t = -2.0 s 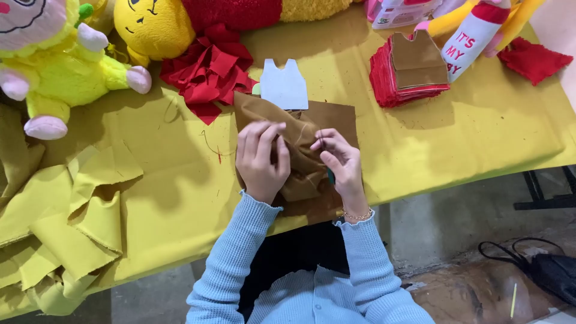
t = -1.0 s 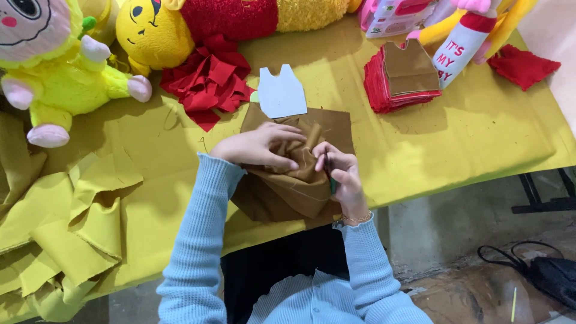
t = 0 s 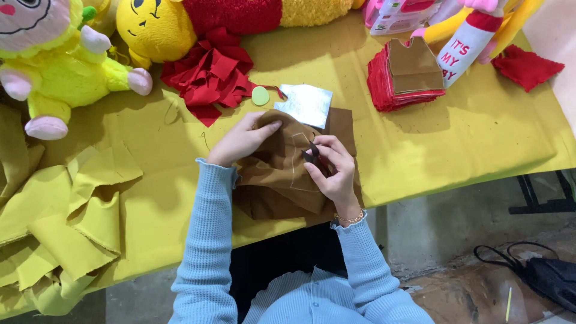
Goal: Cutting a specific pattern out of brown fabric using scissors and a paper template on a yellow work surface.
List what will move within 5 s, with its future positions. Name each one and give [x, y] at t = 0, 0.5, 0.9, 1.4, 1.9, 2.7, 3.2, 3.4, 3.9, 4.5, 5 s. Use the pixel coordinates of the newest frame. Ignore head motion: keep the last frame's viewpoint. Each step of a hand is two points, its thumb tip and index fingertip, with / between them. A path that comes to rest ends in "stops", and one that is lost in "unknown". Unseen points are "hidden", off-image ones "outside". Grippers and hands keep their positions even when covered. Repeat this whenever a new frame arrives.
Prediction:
brown fabric with chalk outline: [284, 162] [287, 167] [288, 170] [288, 170] [288, 169] [286, 171] stops
green and red thread snips: [318, 160] [315, 161] [319, 158] [327, 169] [344, 159] [328, 184] [325, 181] stops
left hand: [278, 124]/[289, 120] [304, 135]/[307, 129] [290, 154]/[290, 139] [301, 145]/[304, 140] [295, 154]/[301, 136] [299, 157]/[304, 135] [299, 157]/[304, 120] [301, 157]/[302, 112] [306, 155]/[296, 96] [305, 158]/[295, 97] [303, 157]/[291, 96]
right hand: [305, 162]/[307, 153] [302, 163]/[304, 154] [308, 159]/[310, 152] [329, 168]/[315, 163] [347, 153]/[330, 149] [318, 165]/[311, 180] stops

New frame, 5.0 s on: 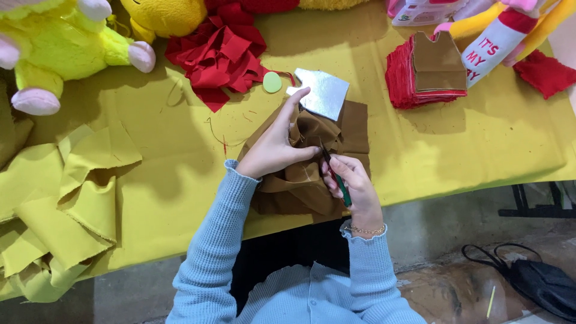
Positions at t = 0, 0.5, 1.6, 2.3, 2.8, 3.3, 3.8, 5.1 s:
green and red thread snips: [335, 174] [335, 174] [333, 178] [333, 180] [332, 180] [332, 180] [332, 181] [343, 182]
left hand: [319, 151]/[310, 84] [318, 152]/[313, 87] [322, 156]/[317, 89] [322, 158]/[319, 91] [321, 160]/[319, 92] [320, 160]/[320, 94] [319, 165]/[320, 99] [313, 142]/[317, 94]

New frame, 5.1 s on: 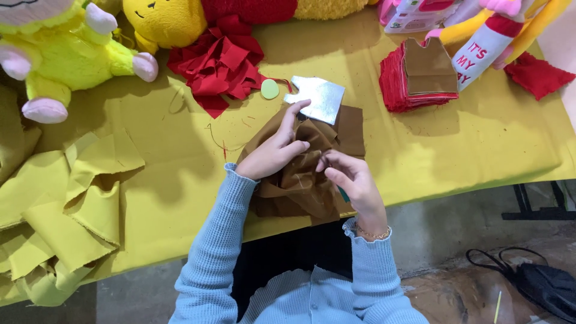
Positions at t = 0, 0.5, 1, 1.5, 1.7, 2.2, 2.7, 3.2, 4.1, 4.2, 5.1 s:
brown fabric with chalk outline: [299, 167] [303, 153] [290, 158] [290, 154] [296, 154] [295, 157] [295, 156] [297, 150] [296, 155] [296, 155] [296, 161]
green and red thread snips: [338, 184] [347, 149] [344, 157] [340, 143] [343, 145] [355, 165] [330, 212] [326, 184] [337, 204] [333, 207] [332, 211]
left hand: [308, 146]/[311, 100] [278, 142]/[281, 169] [292, 175]/[282, 164] [322, 193]/[310, 166] [276, 166]/[275, 156] [289, 166]/[297, 164] [299, 173]/[299, 164] [309, 174]/[303, 159] [291, 169]/[276, 150] [292, 170]/[278, 149] [310, 191]/[300, 160]
right hand: [327, 168]/[319, 169] [357, 130]/[331, 134] [358, 141]/[333, 145] [350, 123]/[330, 118] [352, 125]/[333, 123] [344, 159]/[336, 161] [324, 199]/[317, 214] [310, 167]/[319, 172] [330, 194]/[327, 211] [325, 199]/[328, 219] [324, 202]/[319, 210]

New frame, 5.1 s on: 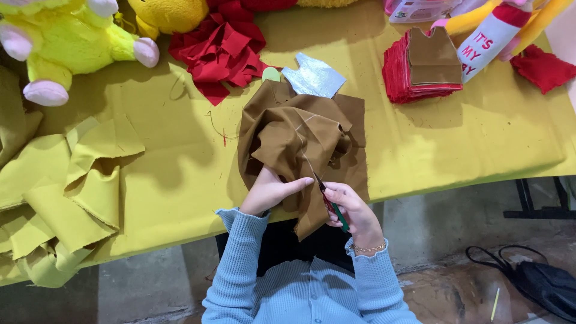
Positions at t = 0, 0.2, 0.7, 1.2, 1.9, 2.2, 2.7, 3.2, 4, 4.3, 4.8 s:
left hand: [308, 178]/[299, 148] [312, 180]/[303, 151] [312, 185]/[304, 152] [314, 187]/[308, 157] [314, 189]/[312, 160] [315, 190]/[311, 161] [314, 192]/[312, 165] [315, 191]/[310, 163] [294, 159]/[284, 150] [270, 154]/[255, 135] [299, 160]/[309, 150]
right hand: [322, 190]/[317, 198] [320, 189]/[322, 202] [323, 188]/[326, 200] [323, 189]/[326, 201] [325, 188]/[325, 200] [325, 188]/[325, 199] [325, 189]/[326, 201] [324, 189]/[325, 200] [332, 184]/[328, 194] [336, 180]/[329, 190] [330, 185]/[322, 196]

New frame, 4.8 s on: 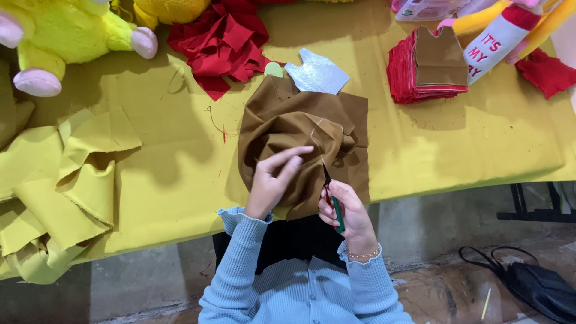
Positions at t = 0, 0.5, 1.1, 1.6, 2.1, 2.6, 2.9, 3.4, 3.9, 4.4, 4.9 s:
left hand: [302, 159]/[312, 149] [311, 173]/[312, 141] [316, 181]/[302, 126] [315, 185]/[303, 127] [317, 189]/[305, 127] [317, 190]/[307, 128] [317, 193]/[309, 131] [314, 178]/[307, 128] [318, 184]/[313, 132] [319, 187]/[316, 136] [317, 190]/[318, 139]

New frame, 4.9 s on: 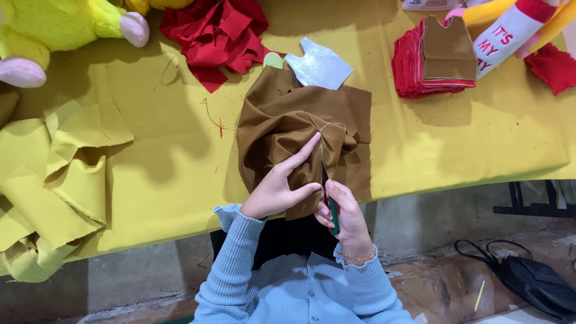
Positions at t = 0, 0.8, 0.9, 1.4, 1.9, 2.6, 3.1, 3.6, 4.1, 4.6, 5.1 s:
green and red thread snips: [328, 198] [327, 196] [327, 196] [329, 192] [329, 189] [328, 186] [328, 187] [327, 195] [321, 193] [320, 184] [320, 182]
left hand: [318, 187]/[321, 134] [317, 173]/[320, 136] [317, 174]/[320, 136] [319, 176]/[323, 139] [319, 177]/[324, 139] [319, 177]/[322, 138] [321, 173]/[319, 137] [308, 164]/[305, 130] [299, 161]/[288, 124] [307, 165]/[297, 126] [307, 164]/[298, 126]
right hand: [329, 182]/[325, 195] [328, 179]/[323, 194] [327, 177]/[324, 193] [328, 175]/[325, 193] [328, 171]/[325, 191] [330, 170]/[326, 188] [330, 173]/[325, 188] [326, 180]/[326, 197] [319, 180]/[314, 194] [315, 164]/[315, 183] [315, 163]/[317, 183]

